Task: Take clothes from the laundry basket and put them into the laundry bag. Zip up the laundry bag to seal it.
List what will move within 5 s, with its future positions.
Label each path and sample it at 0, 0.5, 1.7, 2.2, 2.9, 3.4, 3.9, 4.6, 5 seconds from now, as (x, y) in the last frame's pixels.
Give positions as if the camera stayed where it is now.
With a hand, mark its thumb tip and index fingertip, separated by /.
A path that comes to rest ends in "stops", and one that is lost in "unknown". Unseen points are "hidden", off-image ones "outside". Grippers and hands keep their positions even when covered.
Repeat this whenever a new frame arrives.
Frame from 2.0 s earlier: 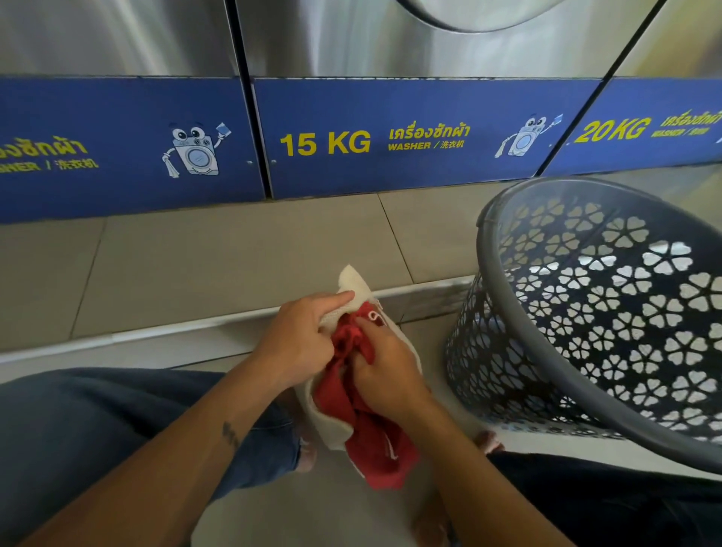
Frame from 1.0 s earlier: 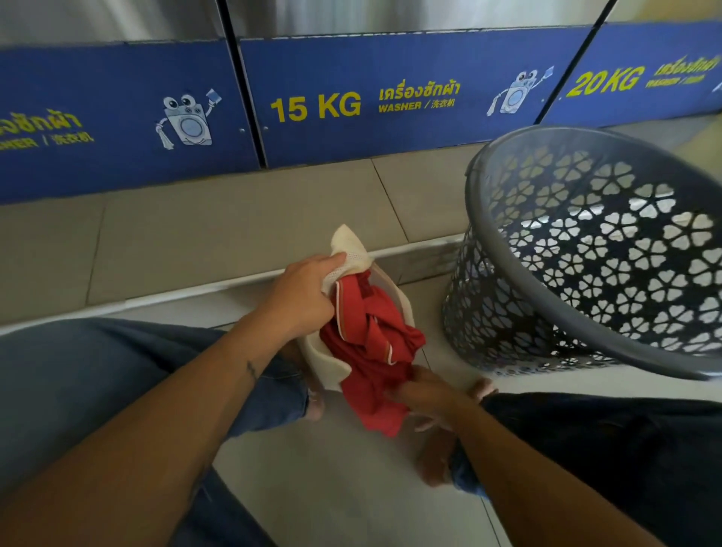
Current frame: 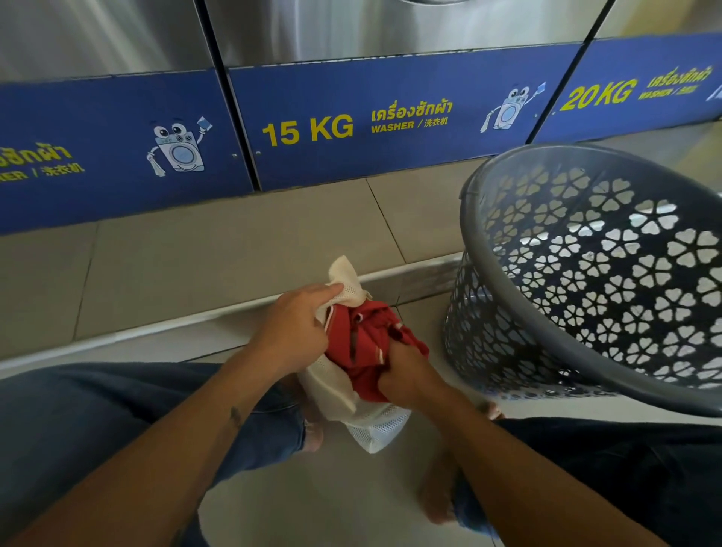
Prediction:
red garment: (367, 344) (359, 353) (350, 338) (348, 339) (362, 349) (357, 371) (336, 407) (333, 427) hidden
white mesh laundry bag: (342, 383) (334, 390) (340, 387) (344, 386) (345, 378) (339, 381) (315, 417) (316, 423) (327, 381)
left hand: (310, 321)/(341, 281) (306, 326)/(336, 283) (299, 317)/(330, 289) (308, 315)/(335, 281) (309, 318)/(336, 283) (343, 314)/(335, 302) (316, 325)/(330, 318) (300, 334)/(311, 332) (274, 328)/(286, 312)
right hand: (386, 379)/(366, 346) (381, 370)/(371, 322) (355, 363)/(363, 334) (364, 337)/(351, 303) (389, 295)/(372, 294) (365, 308)/(355, 311) (347, 338)/(344, 343) (354, 365)/(341, 376) (397, 369)/(391, 375)

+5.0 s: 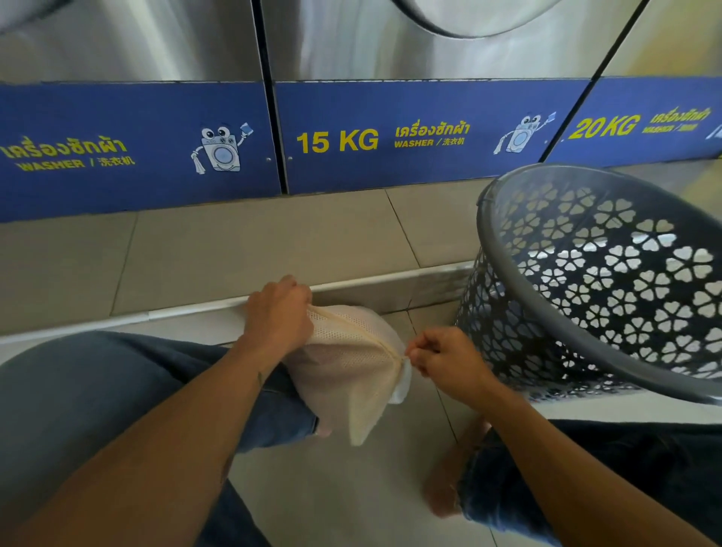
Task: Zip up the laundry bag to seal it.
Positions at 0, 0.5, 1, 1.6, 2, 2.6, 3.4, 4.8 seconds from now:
white mesh laundry bag: (347, 363) (350, 360) (342, 346) (338, 337) (343, 336) (337, 342) (334, 340) (340, 343)
left hand: (301, 312)/(312, 300) (370, 342)/(373, 347) (352, 312)/(358, 315) (363, 375)/(372, 311) (361, 372)/(391, 318) (373, 351)/(384, 350) (375, 358)/(384, 349) (365, 379)/(383, 359)
right hand: (413, 355)/(408, 359) (394, 358)/(391, 358) (386, 380)/(382, 379) (386, 374)/(386, 368) (406, 363)/(403, 360) (383, 377)/(382, 375) (377, 380)/(376, 376) (375, 383)/(371, 384)

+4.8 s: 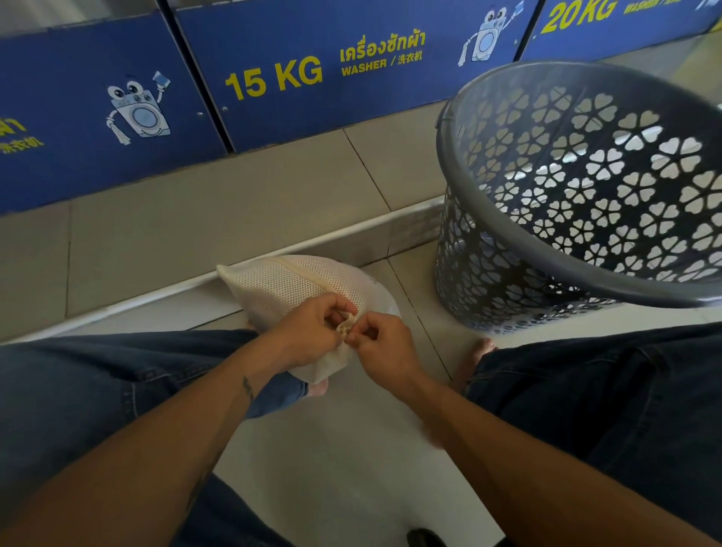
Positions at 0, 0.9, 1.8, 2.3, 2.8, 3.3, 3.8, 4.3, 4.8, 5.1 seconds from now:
left hand: (341, 339)/(357, 315) (337, 313)/(341, 304) (342, 311)/(352, 304) (353, 337)/(361, 307) (361, 348)/(363, 304) (358, 349)/(364, 309) (361, 349)/(367, 307) (362, 351)/(366, 306) (343, 325)/(358, 302) (335, 315)/(352, 299)
right hand: (353, 340)/(348, 342) (347, 347)/(340, 324) (354, 332)/(343, 325) (357, 325)/(347, 319) (360, 335)/(348, 323) (365, 336)/(350, 325) (357, 338)/(346, 326) (356, 337)/(357, 324) (363, 337)/(345, 328) (347, 355)/(341, 328)

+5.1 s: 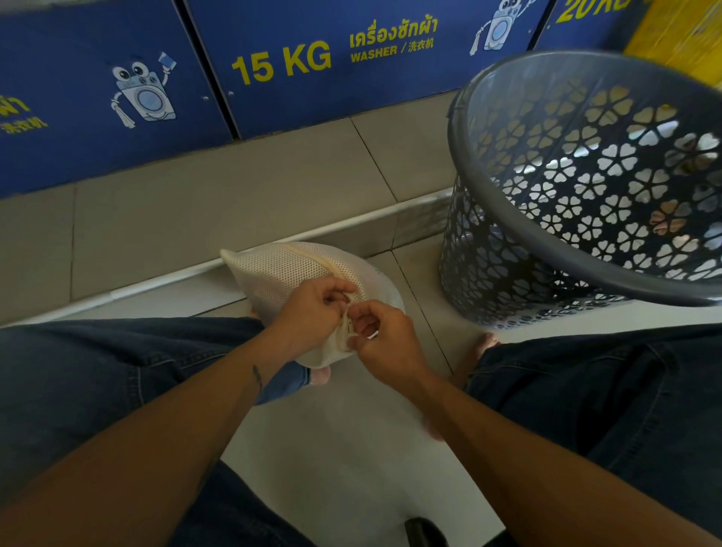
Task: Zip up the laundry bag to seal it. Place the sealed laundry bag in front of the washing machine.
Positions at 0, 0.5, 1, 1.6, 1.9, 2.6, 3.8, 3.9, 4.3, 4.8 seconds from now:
white mesh laundry bag: (312, 292) (314, 292) (315, 292) (316, 290) (314, 288) (318, 289) (293, 331) (297, 326) (266, 186) (278, 152)
left hand: (340, 306)/(357, 290) (341, 307)/(354, 288) (339, 305)/(353, 287) (334, 301)/(350, 282) (345, 298)/(349, 266) (337, 305)/(351, 267) (280, 329)/(250, 305) (285, 321)/(257, 298) (245, 178)/(202, 137) (262, 151)/(233, 123)
right hand: (352, 345)/(346, 318) (344, 352)/(346, 325) (344, 354)/(345, 329) (338, 359)/(338, 333) (355, 344)/(352, 323) (345, 354)/(344, 362) (318, 330)/(327, 278) (328, 322)/(332, 268) (316, 182)/(314, 95) (305, 164)/(312, 123)

